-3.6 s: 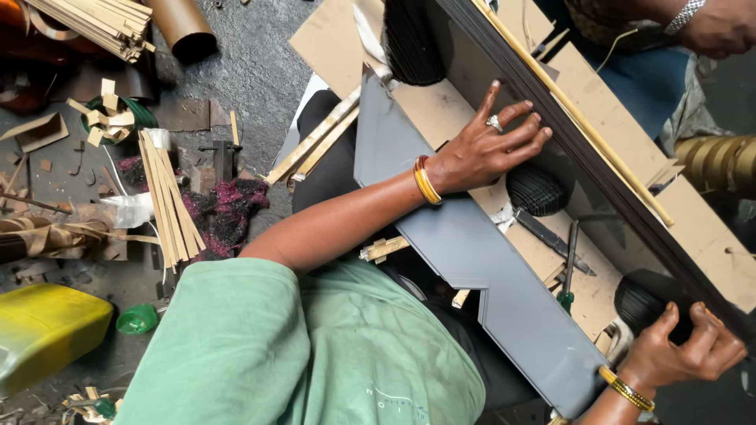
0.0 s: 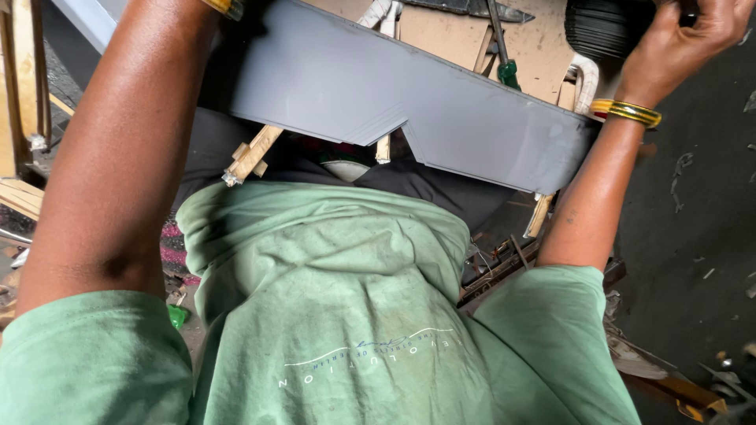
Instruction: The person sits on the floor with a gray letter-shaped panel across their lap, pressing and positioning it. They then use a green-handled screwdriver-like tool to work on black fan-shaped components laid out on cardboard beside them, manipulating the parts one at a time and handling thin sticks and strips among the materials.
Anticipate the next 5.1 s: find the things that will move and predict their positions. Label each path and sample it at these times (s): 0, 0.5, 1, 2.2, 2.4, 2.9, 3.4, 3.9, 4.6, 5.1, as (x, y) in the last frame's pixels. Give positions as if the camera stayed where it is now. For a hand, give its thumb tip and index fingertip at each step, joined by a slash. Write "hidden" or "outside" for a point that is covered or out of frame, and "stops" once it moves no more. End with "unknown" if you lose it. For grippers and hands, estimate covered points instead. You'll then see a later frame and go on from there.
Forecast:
green-handled screwdriver: (502, 56) (502, 56) (504, 50) outside outside outside outside hidden hidden hidden

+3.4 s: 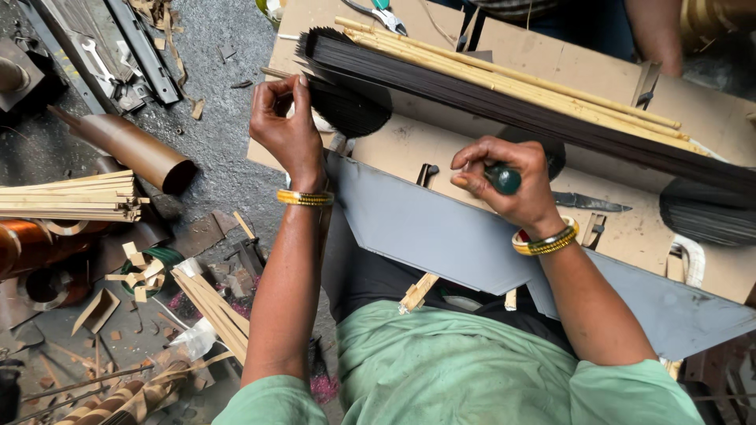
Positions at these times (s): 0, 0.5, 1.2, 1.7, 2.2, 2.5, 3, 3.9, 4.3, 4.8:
green-handled screwdriver: (496, 175) (324, 9) (314, 19) outside (312, 33) (330, 88) (681, 239) outside outside outside
left hand: (300, 78)/(298, 88) (302, 83)/(294, 97) (300, 78)/(291, 90) (296, 57)/(291, 58) unknown
right hand: (450, 172)/(455, 165) outside outside/(269, 3) outside (263, 19)/(261, 28) (283, 65)/(279, 66) outside/(686, 209) outside outside outside

